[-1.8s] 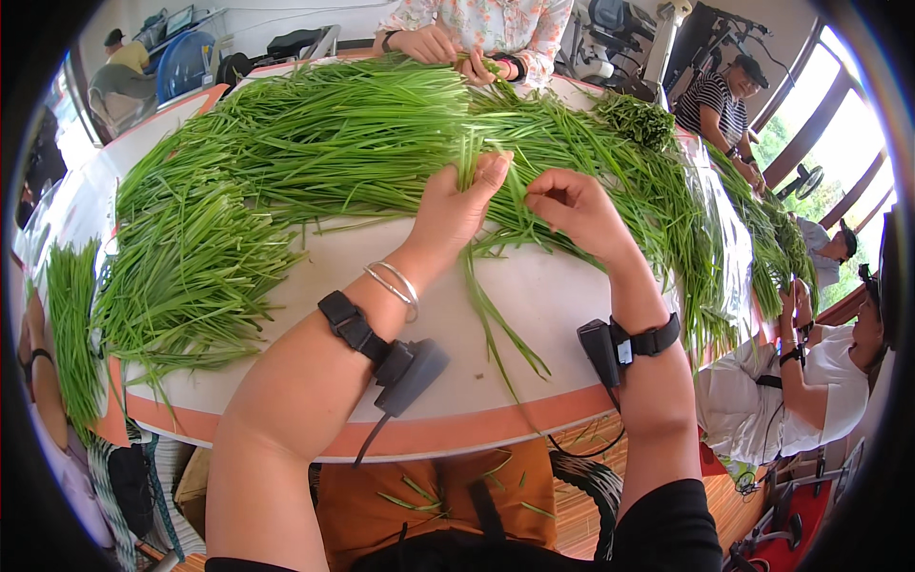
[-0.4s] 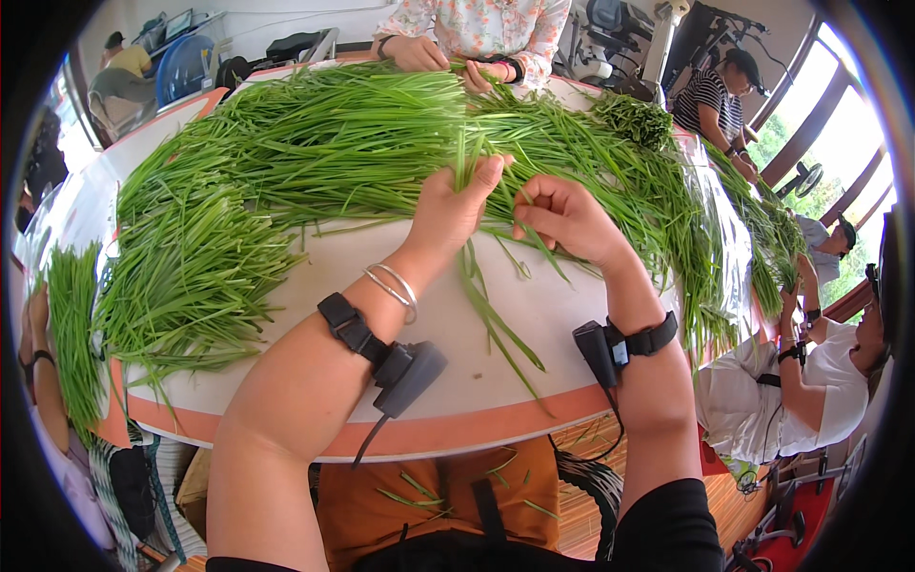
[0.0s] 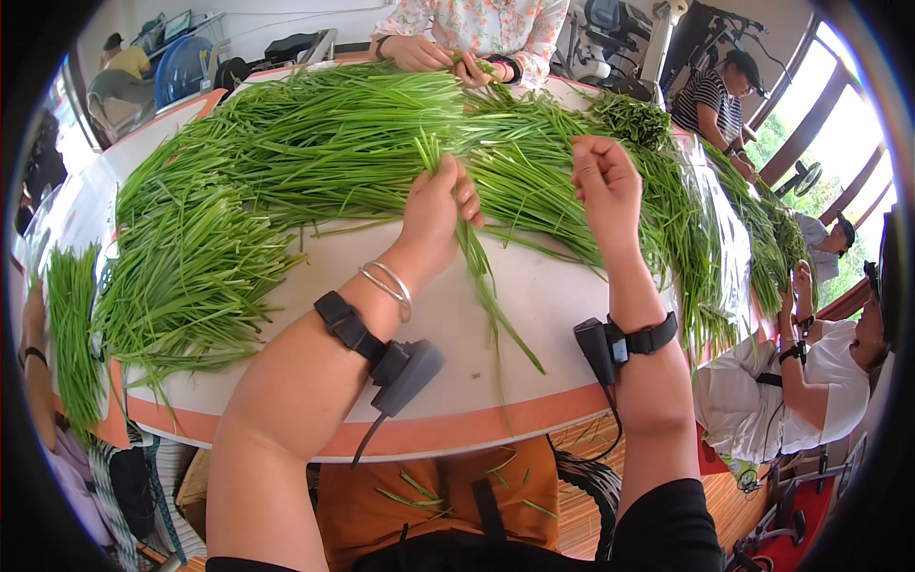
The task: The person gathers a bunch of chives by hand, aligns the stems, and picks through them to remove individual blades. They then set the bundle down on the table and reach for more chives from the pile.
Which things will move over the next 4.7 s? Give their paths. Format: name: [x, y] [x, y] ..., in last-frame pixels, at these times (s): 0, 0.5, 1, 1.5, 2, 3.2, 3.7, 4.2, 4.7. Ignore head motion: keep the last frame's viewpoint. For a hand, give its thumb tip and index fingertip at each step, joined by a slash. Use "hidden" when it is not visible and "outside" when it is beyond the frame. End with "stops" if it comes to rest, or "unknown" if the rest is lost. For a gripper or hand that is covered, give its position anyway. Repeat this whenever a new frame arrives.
bunch of green chives: [463, 233] [468, 250] [479, 247] [464, 247] [464, 253] [462, 246] [465, 251] [463, 249] [466, 239]
left hand: [450, 149]/[460, 171] [485, 167]/[492, 161] [507, 178]/[517, 190] [488, 154]/[482, 181] [507, 170]/[506, 168] [463, 149]/[471, 185] [490, 160]/[497, 176] [484, 159]/[486, 177] [459, 151]/[477, 163]
right hand: [576, 147]/[572, 144] [528, 188]/[516, 164] [532, 177]/[528, 158] [519, 238]/[528, 226] [529, 192]/[535, 187] [528, 204]/[533, 194] [517, 188]/[519, 181] [539, 176]/[544, 178] [523, 193]/[529, 191]

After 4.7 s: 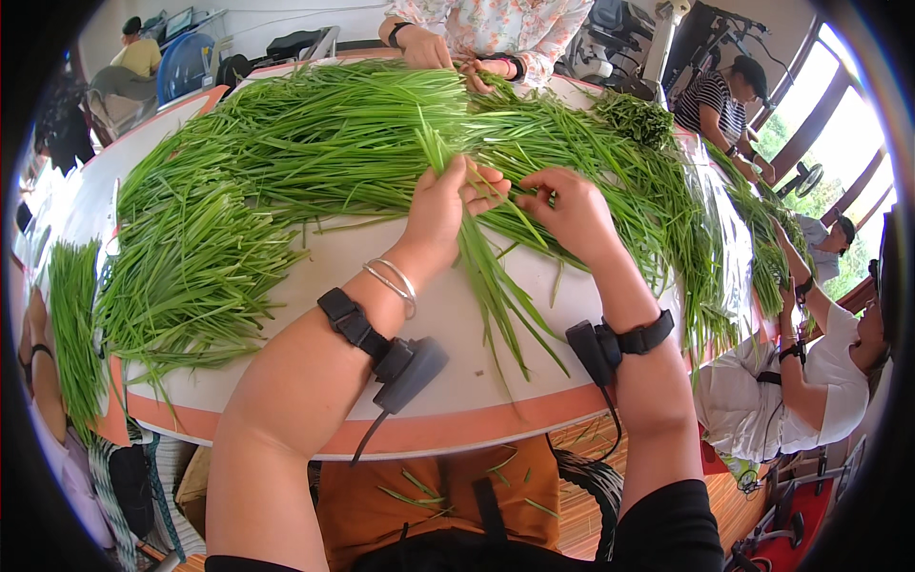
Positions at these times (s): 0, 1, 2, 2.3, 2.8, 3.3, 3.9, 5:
bunch of green chives: [469, 236] [479, 252] [474, 251] [475, 239] [468, 248] stops
left hand: [463, 148]/[481, 161] [516, 197]/[516, 160] [514, 173]/[517, 166] [487, 153]/[501, 164] [478, 147]/[469, 184] [486, 158]/[477, 187] [503, 167]/[508, 174] [502, 170]/[497, 178]
right hand: [527, 191]/[532, 189] [527, 181]/[527, 165] [518, 190]/[520, 175] [510, 199]/[516, 181] [524, 192]/[528, 174] [545, 207]/[550, 194] [521, 187]/[524, 185] [520, 183]/[520, 186]

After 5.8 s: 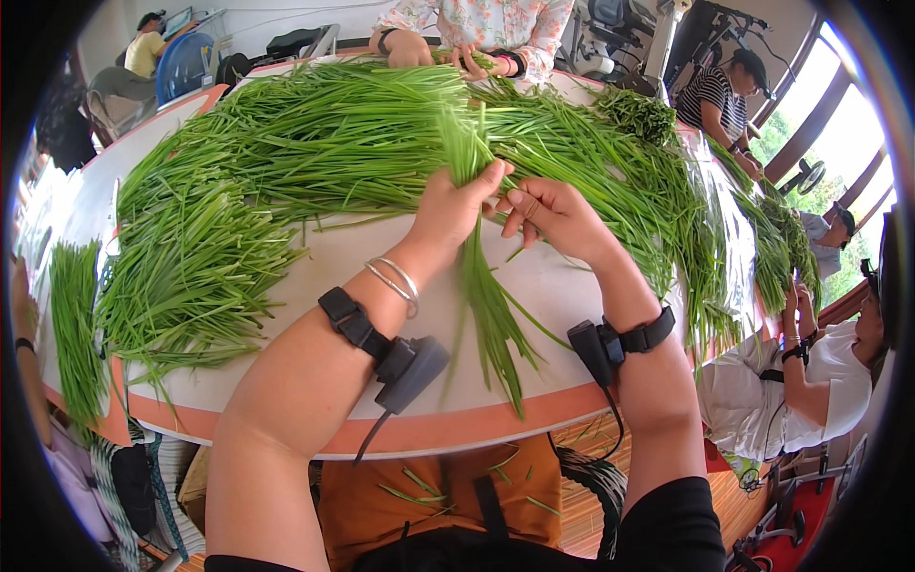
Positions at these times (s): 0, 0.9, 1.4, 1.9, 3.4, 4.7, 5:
left hand: [505, 165]/[502, 173] [501, 158]/[502, 166] [474, 142]/[483, 167] [509, 171]/[498, 181] [525, 188]/[521, 183] [493, 153]/[490, 170] [515, 172]/[506, 174]
right hand: [515, 187]/[509, 204] [518, 193]/[520, 195] [541, 194]/[544, 188] [522, 188]/[524, 186] [538, 168]/[530, 158] [526, 222]/[529, 212] [526, 188]/[529, 186]

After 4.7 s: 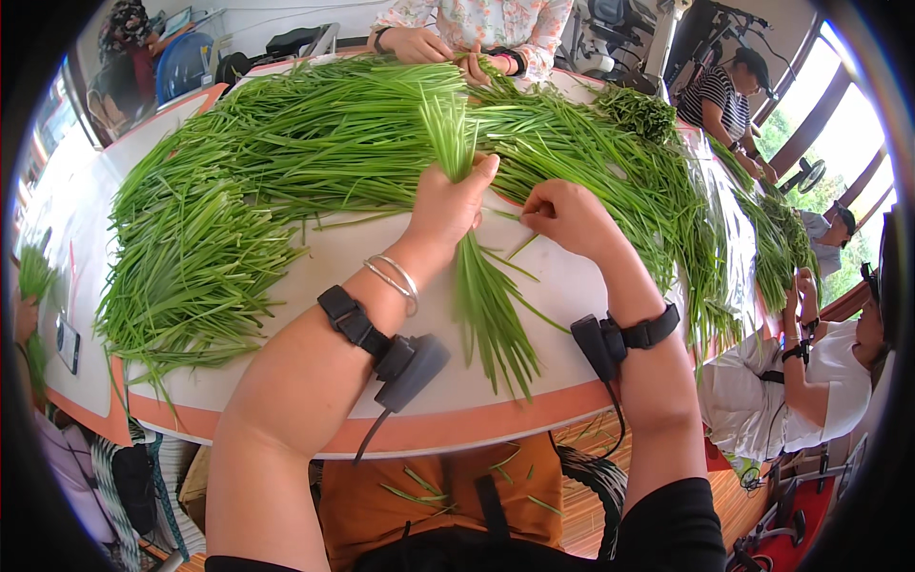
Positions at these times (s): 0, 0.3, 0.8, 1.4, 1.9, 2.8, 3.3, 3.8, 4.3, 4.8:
left hand: [495, 152]/[492, 168] [517, 170]/[508, 172] [505, 163]/[499, 173] [505, 157]/[502, 176] [495, 151]/[501, 159] [501, 158]/[501, 173] [507, 164]/[507, 165] [511, 166]/[508, 173] [485, 149]/[489, 172] [510, 170]/[502, 178]
right hand: [528, 221]/[531, 211] [528, 187]/[531, 185] [523, 199]/[524, 196] [540, 186]/[546, 181] [522, 200]/[525, 200] [545, 193]/[550, 181] [523, 185]/[526, 180] [524, 185]/[533, 193] [548, 181]/[549, 173] [528, 185]/[536, 178]

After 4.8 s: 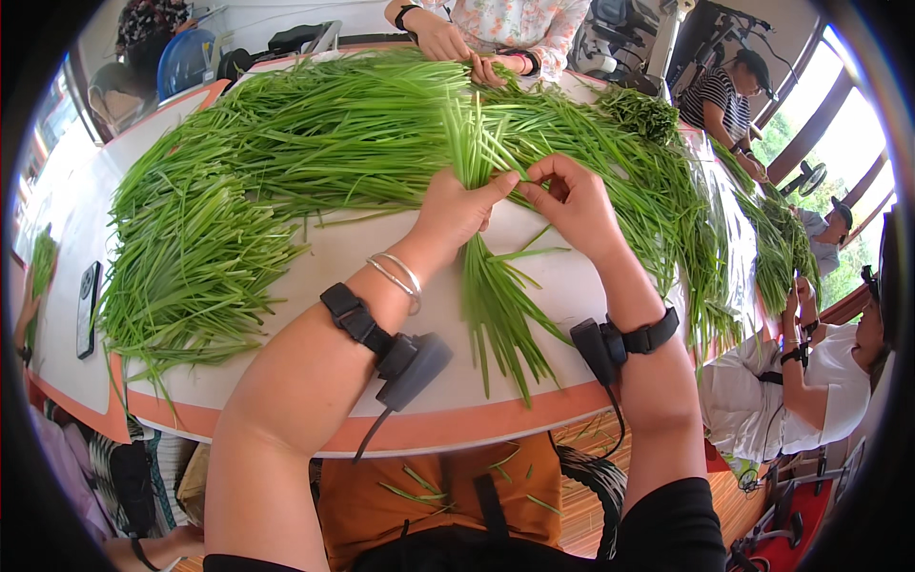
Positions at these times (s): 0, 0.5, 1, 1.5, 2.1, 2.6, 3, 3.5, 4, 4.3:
right hand: [531, 184]/[539, 177] [522, 189]/[527, 190] [529, 179]/[536, 189] [519, 196]/[524, 204] [554, 184]/[558, 178] [541, 175]/[546, 175] [528, 183]/[530, 180] [531, 180]/[534, 181] [532, 191]/[534, 188] [527, 188]/[528, 189]

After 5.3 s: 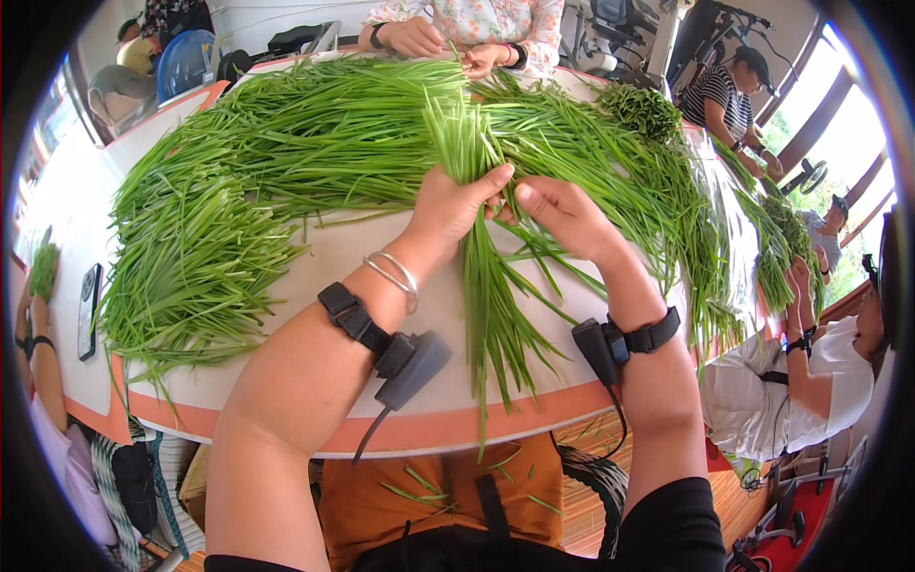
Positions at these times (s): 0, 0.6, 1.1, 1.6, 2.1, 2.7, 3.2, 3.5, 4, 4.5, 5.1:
left hand: [512, 166]/[509, 167] [484, 136]/[496, 158] [502, 155]/[486, 186] [502, 153]/[505, 168] [509, 161]/[498, 188] [511, 162]/[501, 185] [511, 166]/[505, 184] [511, 166]/[504, 185] [522, 175]/[514, 181] [497, 149]/[502, 151] [519, 172]/[515, 169]
right hand: [514, 195]/[516, 202] [538, 186]/[540, 175] [534, 214]/[536, 207] [527, 200]/[526, 189] [557, 177]/[561, 172] [554, 179]/[562, 170] [553, 180]/[566, 184] [541, 193]/[556, 196] [537, 171]/[541, 181] [536, 195]/[539, 195] [534, 167]/[524, 184]

